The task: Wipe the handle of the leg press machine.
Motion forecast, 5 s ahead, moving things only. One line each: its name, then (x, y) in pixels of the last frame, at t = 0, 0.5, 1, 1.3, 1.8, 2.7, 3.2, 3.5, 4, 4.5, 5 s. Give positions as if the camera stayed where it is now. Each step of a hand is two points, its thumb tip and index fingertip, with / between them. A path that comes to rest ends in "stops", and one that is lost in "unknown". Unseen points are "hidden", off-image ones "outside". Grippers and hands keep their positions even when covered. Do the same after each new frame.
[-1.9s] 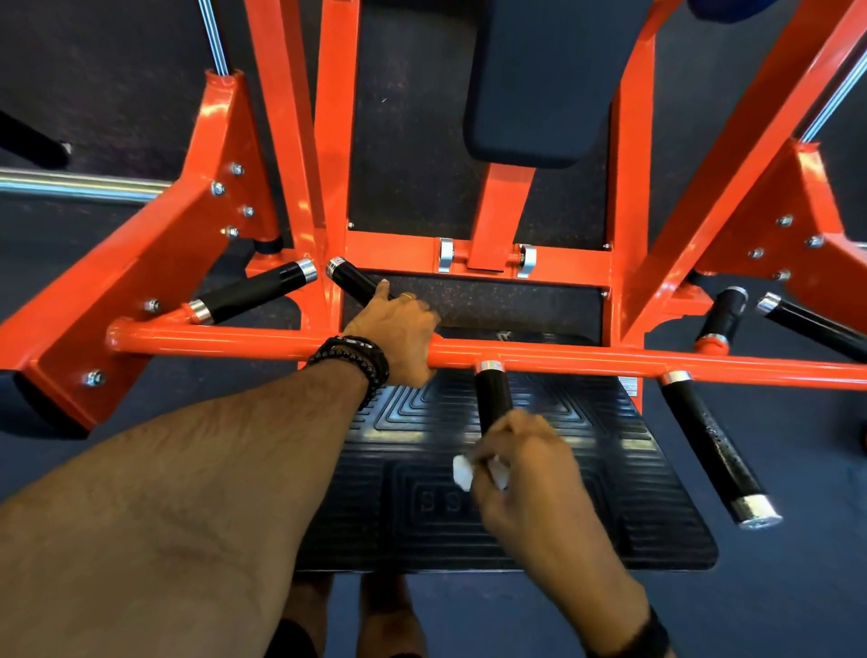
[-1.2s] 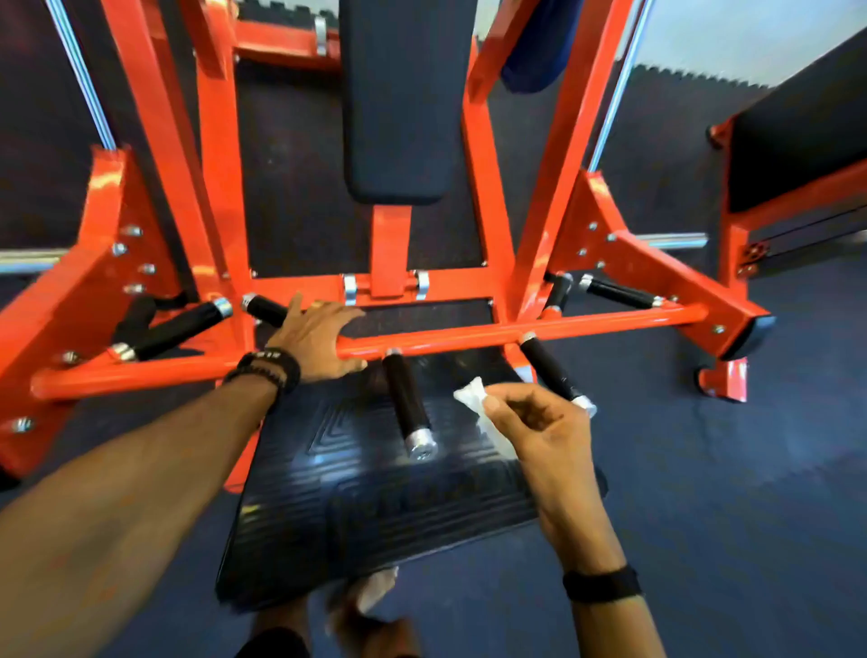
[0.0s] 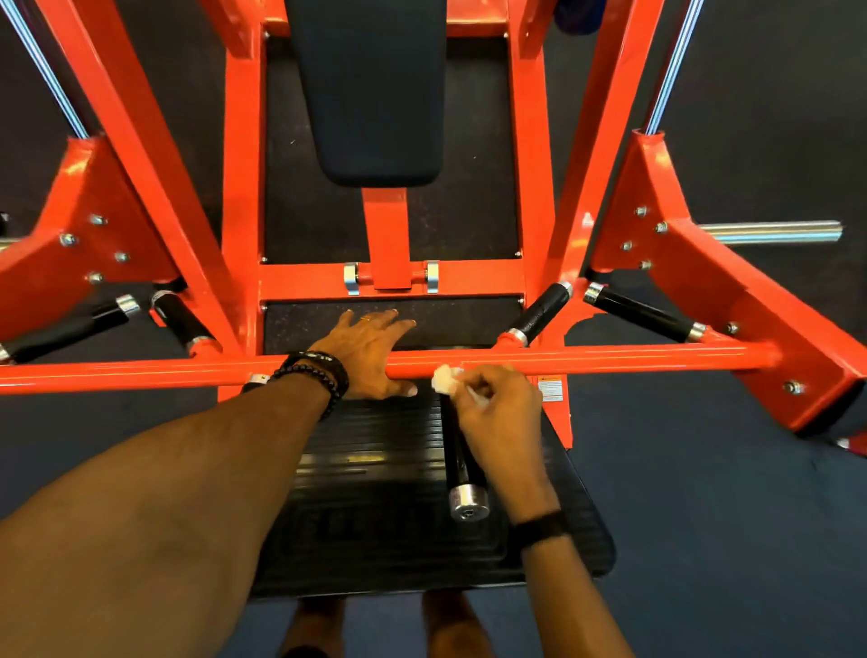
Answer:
white cleaning wipe: (448, 383) (444, 388) (441, 428) (442, 372) (444, 394) (451, 373) (475, 413) (426, 401) (432, 414) (506, 462) (631, 397)
left hand: (414, 387)/(410, 315) (409, 386)/(406, 312) (409, 384)/(405, 324) (409, 383)/(398, 343) (407, 387)/(387, 365) (407, 386)/(389, 364) (407, 385)/(390, 363) (406, 385)/(388, 364) (411, 386)/(390, 363) (423, 392)/(391, 357) (532, 378)/(489, 312)
right hand: (453, 385)/(453, 388) (453, 406)/(454, 408) (448, 433)/(445, 430) (451, 385)/(449, 383) (452, 398)/(449, 398) (462, 388)/(462, 384) (482, 423)/(463, 415) (483, 392)/(448, 396) (482, 397)/(439, 408) (523, 444)/(515, 415) (644, 381)/(645, 372)

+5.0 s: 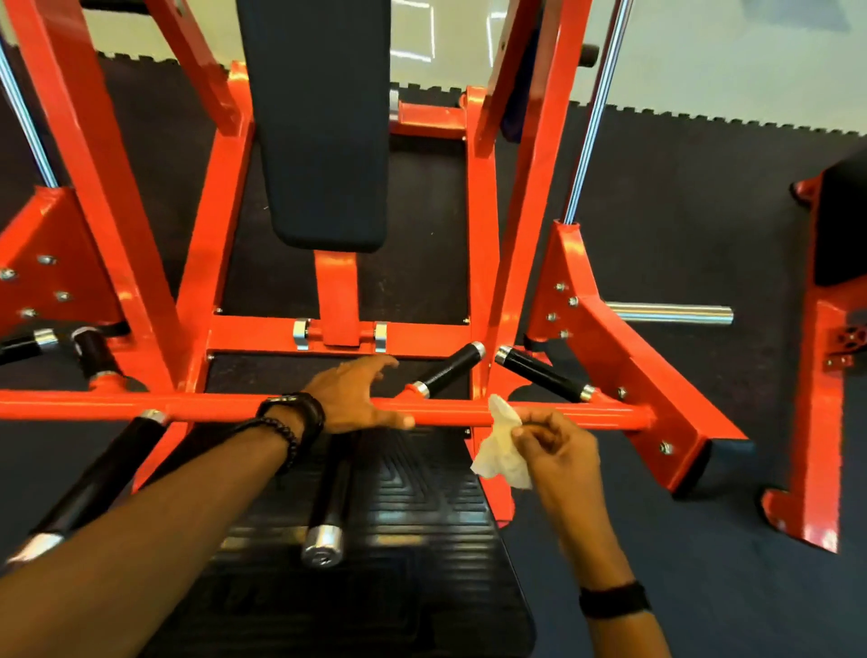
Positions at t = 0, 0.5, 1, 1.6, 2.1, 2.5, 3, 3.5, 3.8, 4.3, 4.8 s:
white cleaning wipe: (500, 446) (429, 360) (440, 351) (437, 373) (444, 360) (424, 367) (437, 350) (464, 351) (451, 373) (463, 362) (473, 353)
left hand: (416, 426)/(396, 365) (420, 445)/(407, 398) (416, 449)/(402, 409) stops
right hand: (515, 432)/(509, 422) (445, 370)/(437, 365) (449, 359)/(440, 363) (453, 376)/(442, 370) (467, 357)/(460, 355) (440, 357)/(436, 358) (445, 338)/(453, 334) (462, 363)/(457, 362) (449, 369)/(462, 356) (471, 368)/(468, 360) (479, 361)/(474, 351)

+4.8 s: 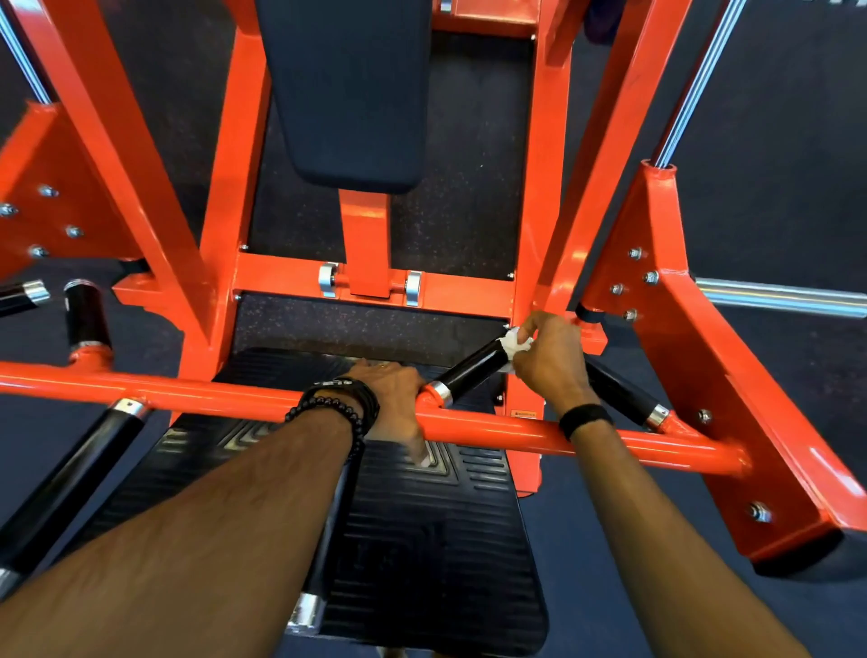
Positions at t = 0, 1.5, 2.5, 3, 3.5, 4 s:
white cleaning wipe: (513, 345) (454, 355) (672, 421) (611, 381) (576, 378) (590, 372)
left hand: (430, 465)/(420, 410) (429, 461)/(410, 410) (521, 372)/(453, 359) (488, 378)/(451, 382) (488, 357)/(455, 373) (488, 356)/(453, 373)
right hand: (520, 354)/(516, 342) (465, 351)/(467, 362) (703, 417)/(663, 393) (639, 383)/(601, 387) (594, 384)/(574, 378) (597, 376)/(588, 367)

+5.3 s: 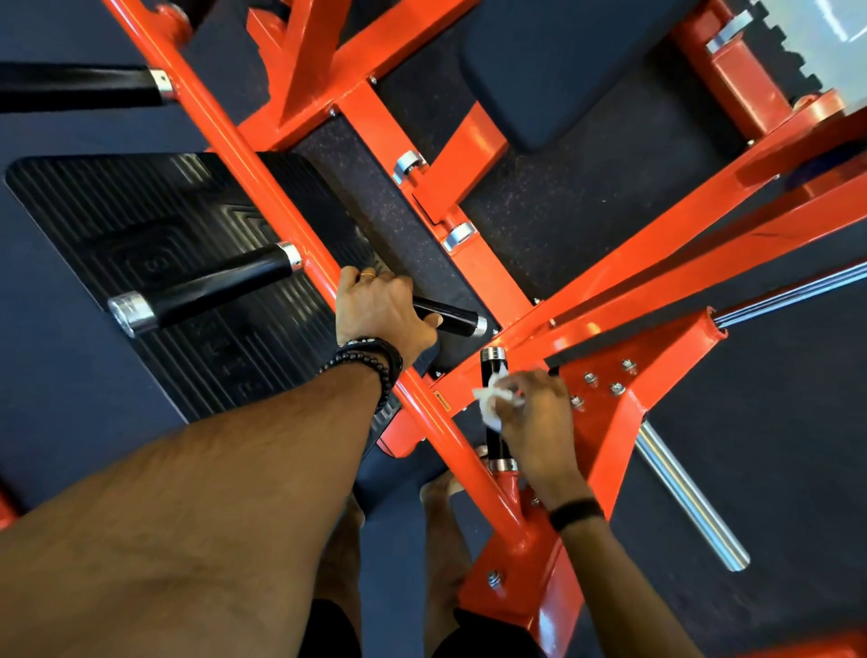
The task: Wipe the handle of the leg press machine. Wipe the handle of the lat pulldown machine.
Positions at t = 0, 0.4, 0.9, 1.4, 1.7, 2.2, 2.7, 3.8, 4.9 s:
white cleaning wipe: (494, 400) (505, 447) (523, 451) (520, 451) (475, 398) (476, 385) (504, 424) (513, 450) hidden
right hand: (495, 397)/(494, 388) (513, 435)/(508, 424) (531, 443)/(515, 452) (514, 420)/(495, 436) (511, 346)/(476, 398) (528, 343)/(472, 398) (520, 432)/(494, 418) (534, 450)/(531, 451) unknown

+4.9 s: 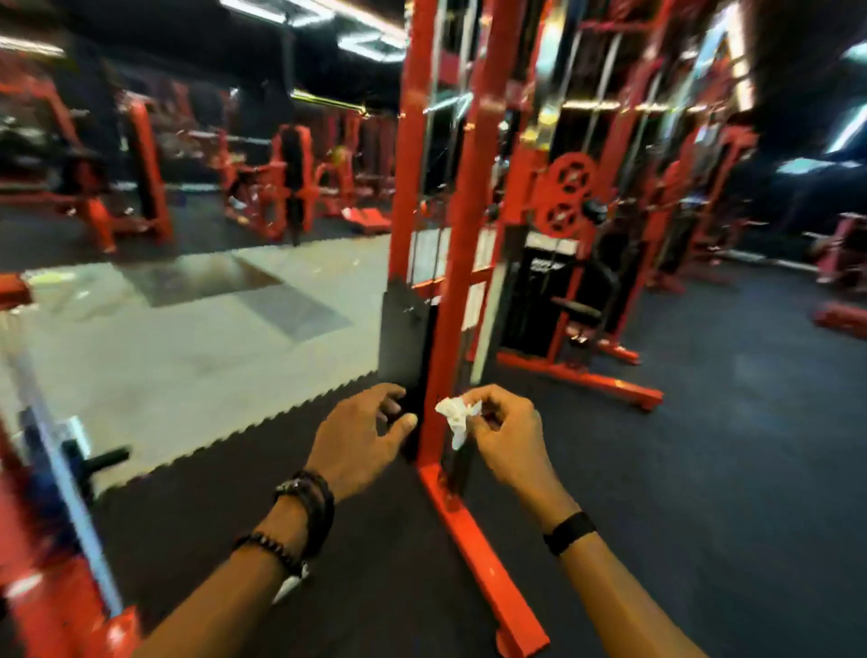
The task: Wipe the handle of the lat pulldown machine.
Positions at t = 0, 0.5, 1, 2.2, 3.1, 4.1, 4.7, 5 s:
white cleaning wipe: (457, 417) (684, 385) (791, 366) (661, 284) (602, 292) (586, 318) (580, 304) (607, 324)
left hand: (414, 418)/(406, 394) (635, 372)/(621, 353) (751, 353)/(713, 336) (621, 269)/(589, 252) (589, 273)/(583, 260) (596, 275)/(608, 283) (599, 275)/(611, 287) (602, 275)/(609, 290)
right hand: (474, 420)/(460, 412) (698, 382)/(701, 377) (799, 366)/(804, 360) (665, 283)/(666, 278) (603, 292)/(603, 289) (586, 315)/(587, 313) (581, 305)/(581, 302) (609, 326)/(608, 324)

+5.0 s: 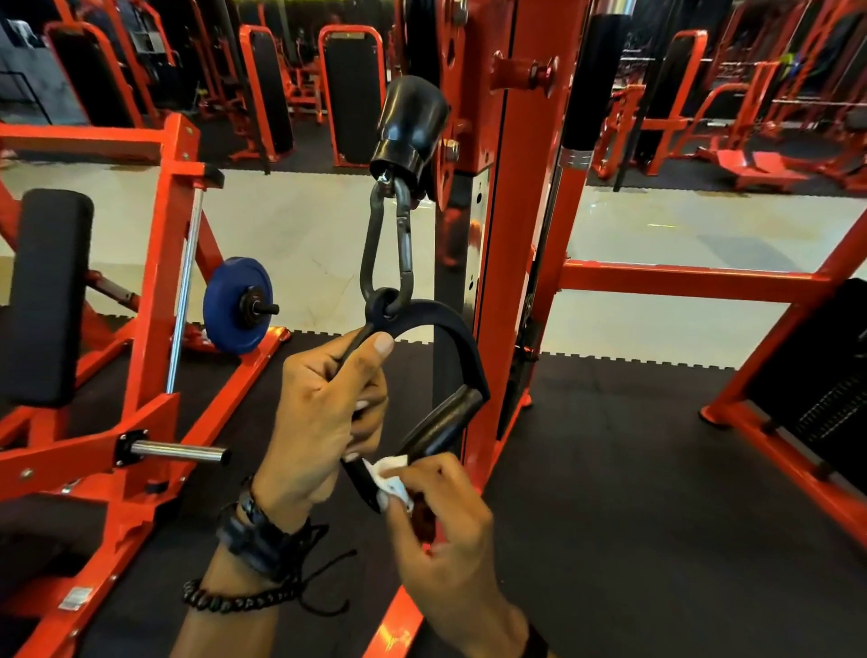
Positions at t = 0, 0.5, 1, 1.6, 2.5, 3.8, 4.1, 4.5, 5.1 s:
white cleaning wipe: (390, 480) (430, 459) (431, 428) (481, 396) (482, 396) (472, 417) (448, 467) (513, 394) (494, 412)
black D-shaped cable handle: (413, 396) (423, 396) (429, 397) (436, 401) (431, 404) (447, 401) stops
left hand: (385, 340)/(363, 393) (391, 341)/(369, 394) (401, 341)/(379, 397) (409, 338)/(403, 391) (413, 344)/(399, 392) (425, 345)/(408, 394) (428, 346)/(407, 398) (432, 346)/(418, 399) (433, 344)/(424, 395)
right hand: (387, 488)/(388, 482) (436, 468)/(434, 467) (428, 429)/(429, 417) (482, 395)/(484, 390) (487, 400)/(485, 396) (472, 419)/(471, 417) (451, 475)/(447, 475) (513, 407)/(513, 407) (502, 406)/(503, 412)

